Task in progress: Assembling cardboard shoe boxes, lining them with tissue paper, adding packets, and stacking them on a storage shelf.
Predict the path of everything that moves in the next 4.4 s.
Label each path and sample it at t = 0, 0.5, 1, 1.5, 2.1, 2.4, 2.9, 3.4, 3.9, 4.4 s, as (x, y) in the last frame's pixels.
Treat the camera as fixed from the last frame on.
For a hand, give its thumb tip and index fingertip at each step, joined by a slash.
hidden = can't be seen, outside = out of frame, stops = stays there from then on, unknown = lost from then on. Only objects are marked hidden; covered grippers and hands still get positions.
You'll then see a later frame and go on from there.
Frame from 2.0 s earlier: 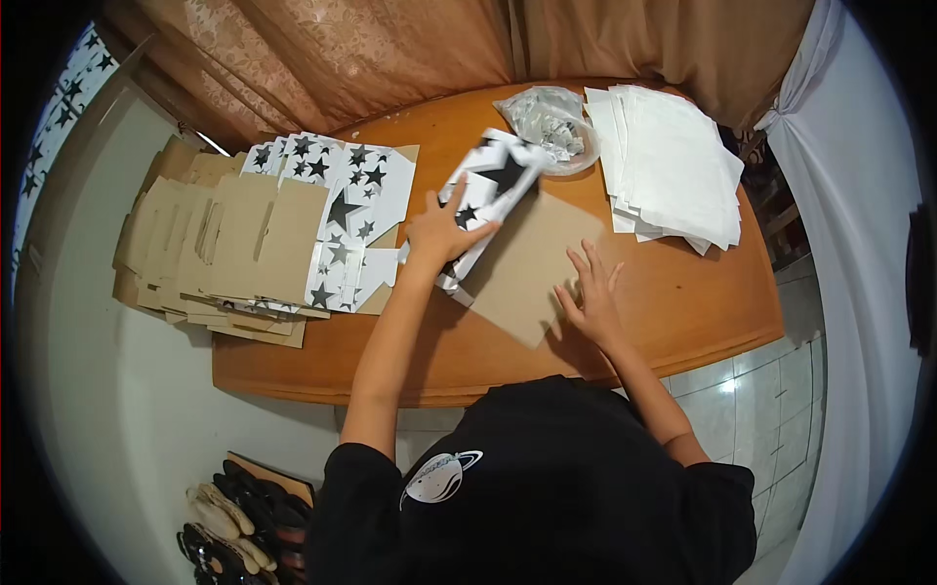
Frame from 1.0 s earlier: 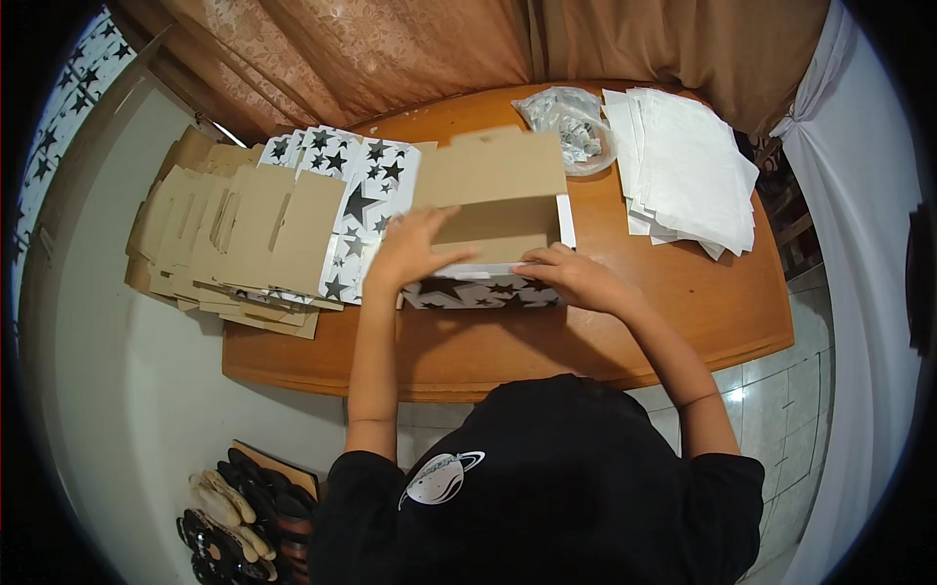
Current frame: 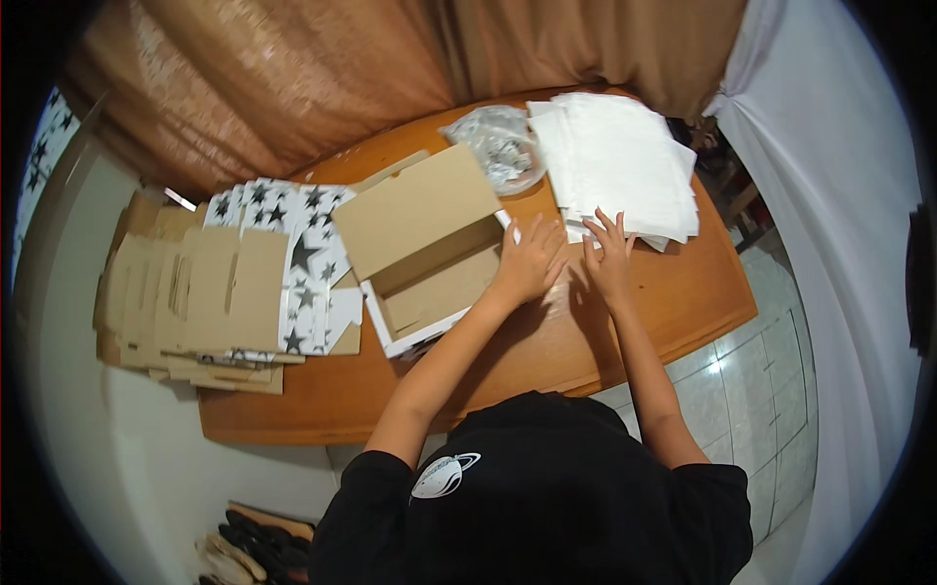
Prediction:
star-patterned cardboard shoe box: (429, 260) (429, 260) (429, 260) (429, 260) (444, 289) (446, 324) (421, 323) stops
white tissue paper sheet: (625, 164) (642, 163) (542, 204) (425, 231) (432, 242) (432, 242) (450, 280) stops
left hand: (563, 261)/(563, 236) (600, 252)/(598, 225) (516, 196)/(481, 157) (389, 252)/(346, 234) (422, 347)/(392, 320) (422, 383)/(396, 355) (455, 296)/(441, 256) (458, 323)/(459, 281) (449, 321)/(457, 283) (437, 305)/(447, 273)
right hand: (585, 242)/(585, 223) (617, 235)/(615, 215) (539, 314)/(522, 299) (455, 340)/(436, 318) (545, 289)/(545, 266) (565, 336)/(567, 309) (475, 277)/(465, 238) (496, 288)/(467, 259) (523, 281)/(511, 246) (515, 273)/(506, 241)

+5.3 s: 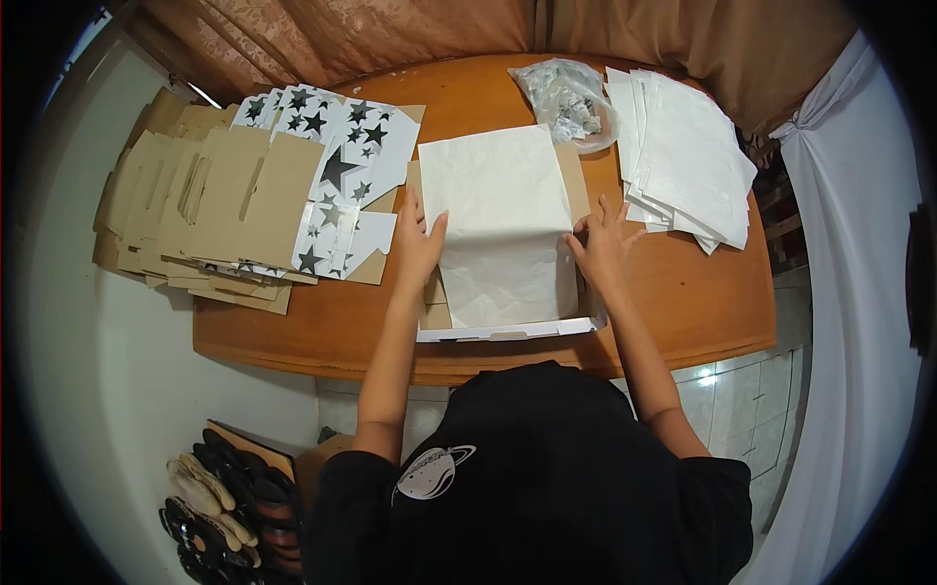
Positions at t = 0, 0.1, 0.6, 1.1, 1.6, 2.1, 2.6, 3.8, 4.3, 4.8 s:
white tissue paper sheet: (501, 227) (499, 223) (494, 191) (499, 190) (498, 204) (494, 213) (491, 214) (491, 238) (498, 241) (499, 243)
left hand: (444, 216)/(410, 187) (437, 210)/(402, 189) (421, 196)/(413, 175) (429, 181)/(420, 158) (429, 200)/(423, 176) (503, 315)/(515, 286) (494, 318)/(514, 308) (488, 337)/(498, 335) (471, 335)/(481, 336) (480, 316)/(515, 277)
right hand: (567, 238)/(582, 234) (568, 236)/(580, 235) (581, 228)/(578, 224) (572, 220)/(574, 220) (575, 215)/(584, 202) (516, 235)/(504, 202) (518, 239)/(505, 203) (538, 333)/(533, 320) (547, 329)/(551, 310) (530, 301)/(519, 266)

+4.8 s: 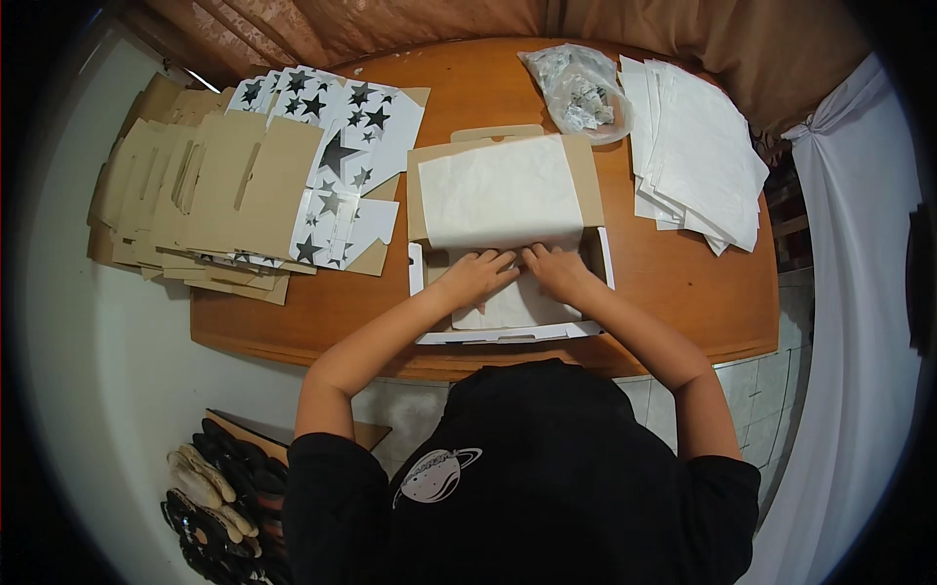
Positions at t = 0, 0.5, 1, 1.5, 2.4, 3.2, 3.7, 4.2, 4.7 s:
white tissue paper sheet: (504, 234) (503, 240) (510, 241) (507, 243) (517, 244) (510, 241) (514, 239) (517, 259) (520, 284)
left hand: (483, 309)/(520, 271) (452, 325)/(513, 269) (496, 273)/(512, 229) (562, 188)/(570, 166) (557, 121)/(562, 111) (434, 199)/(418, 186) (456, 239)/(431, 188) (438, 244)/(438, 241) (432, 279)/(455, 265)
right hand: (535, 295)/(524, 259) (555, 298)/(550, 267) (533, 283)/(545, 260) (592, 158)/(588, 153) (592, 124)/(595, 120) (570, 199)/(587, 177) (576, 218)/(577, 211) (594, 239)/(590, 236) (600, 294)/(582, 292)

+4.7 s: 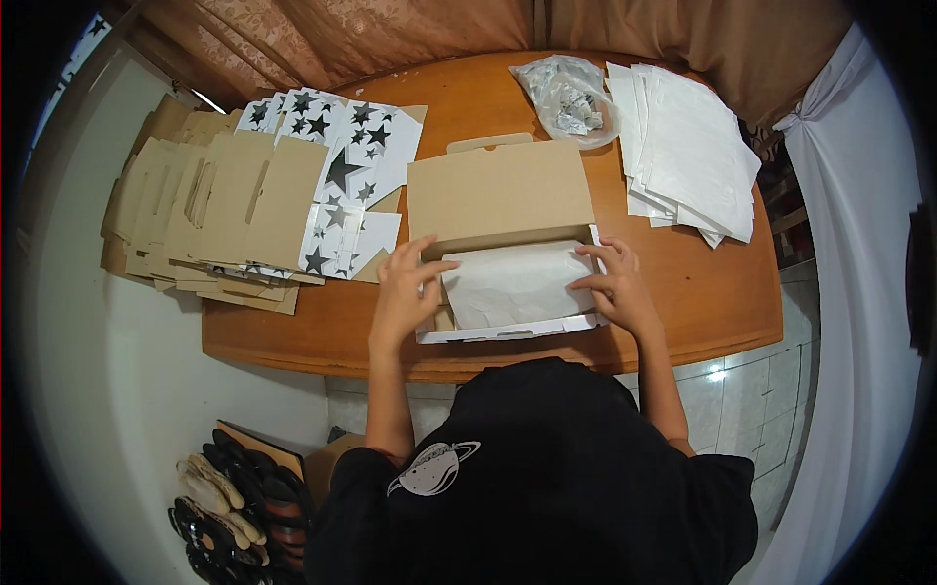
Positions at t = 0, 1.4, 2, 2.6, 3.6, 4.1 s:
star-patterned cardboard shoe box: (505, 243) (507, 275) (506, 280) (506, 250) stops
left hand: (432, 281)/(453, 268) (400, 269)/(428, 252) (463, 341)/(419, 302) (476, 302)/(429, 275) (478, 302)/(439, 282) (496, 309)/(488, 296)
right hand: (596, 290)/(577, 289) (603, 261)/(580, 247) (565, 336)/(573, 284) (565, 296)/(568, 263) (566, 293)/(567, 270) (526, 299)/(518, 280)

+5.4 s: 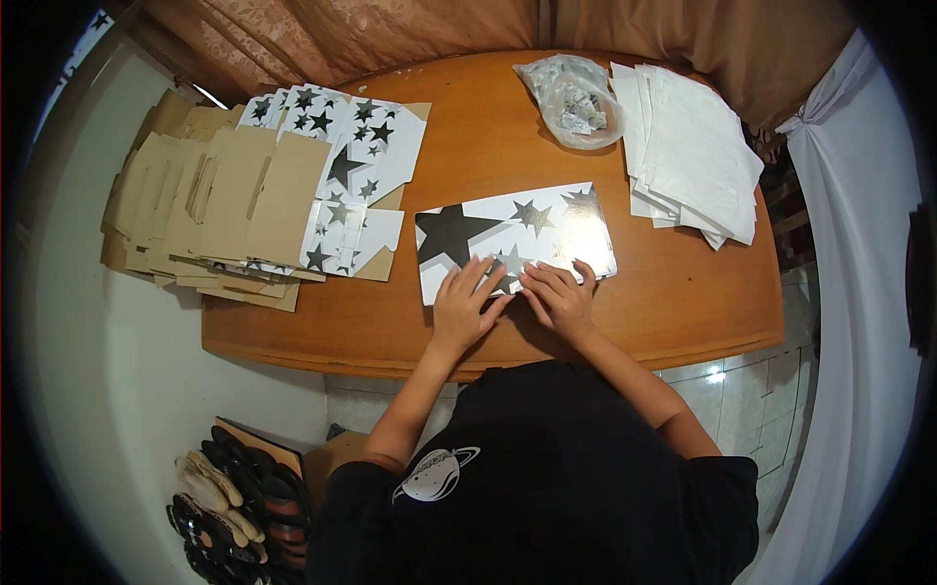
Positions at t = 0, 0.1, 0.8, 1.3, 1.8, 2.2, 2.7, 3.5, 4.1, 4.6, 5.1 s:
star-patterned cardboard shoe box: (514, 244) (514, 242) (514, 238) (514, 238) (504, 259) (311, 337) (73, 373) hidden hidden hidden hidden
left hand: (507, 298)/(503, 273) (507, 284)/(505, 250) (560, 276)/(549, 198) (586, 288)/(602, 200) (523, 328)/(549, 178) (394, 392)/(293, 256) (155, 417)/(87, 448) unknown
right hand: (526, 295)/(524, 279) (526, 295)/(525, 277) (602, 228)/(598, 207) (590, 300)/(605, 259) (597, 229)/(567, 195) (449, 236)/(355, 265) (177, 263)/(137, 244) unknown

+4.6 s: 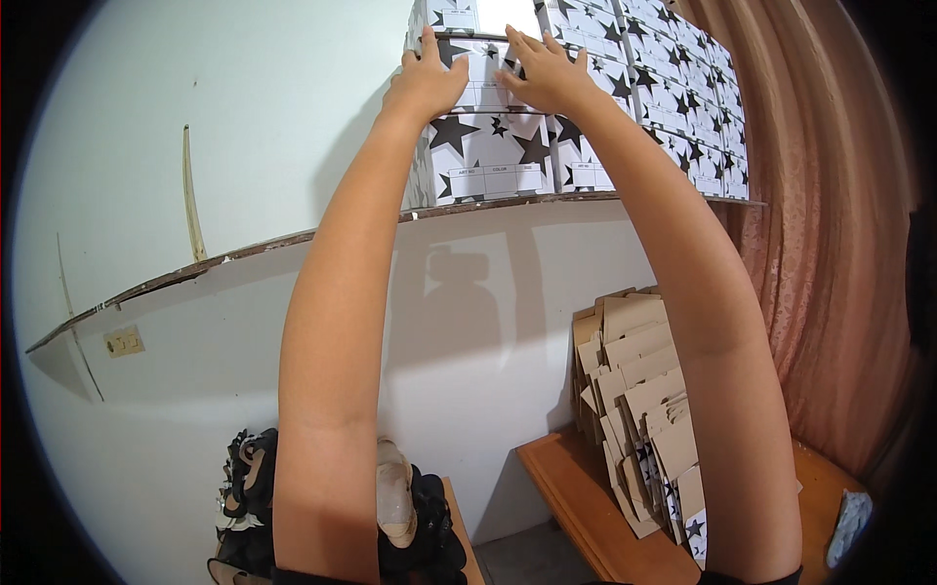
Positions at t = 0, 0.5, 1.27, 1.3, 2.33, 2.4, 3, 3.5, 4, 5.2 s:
star-patterned cardboard shoe box: (694, 512) (694, 512) (694, 512) (694, 512) (729, 500) (728, 506) (727, 573) (734, 576) outside outside
left hand: (463, 57)/(423, 27) (444, 65)/(396, 50) (513, 167)/(493, 128) (522, 185)/(508, 148) (678, 574)/(691, 548) (682, 572)/(695, 547) outside/(720, 574) outside/(723, 582) outside outside/(741, 572)
right hand: (499, 75)/(508, 27) (483, 87)/(500, 43) (524, 183)/(527, 139) (534, 199)/(534, 158) (686, 578)/(705, 559) outside/(706, 566) outside outside unknown

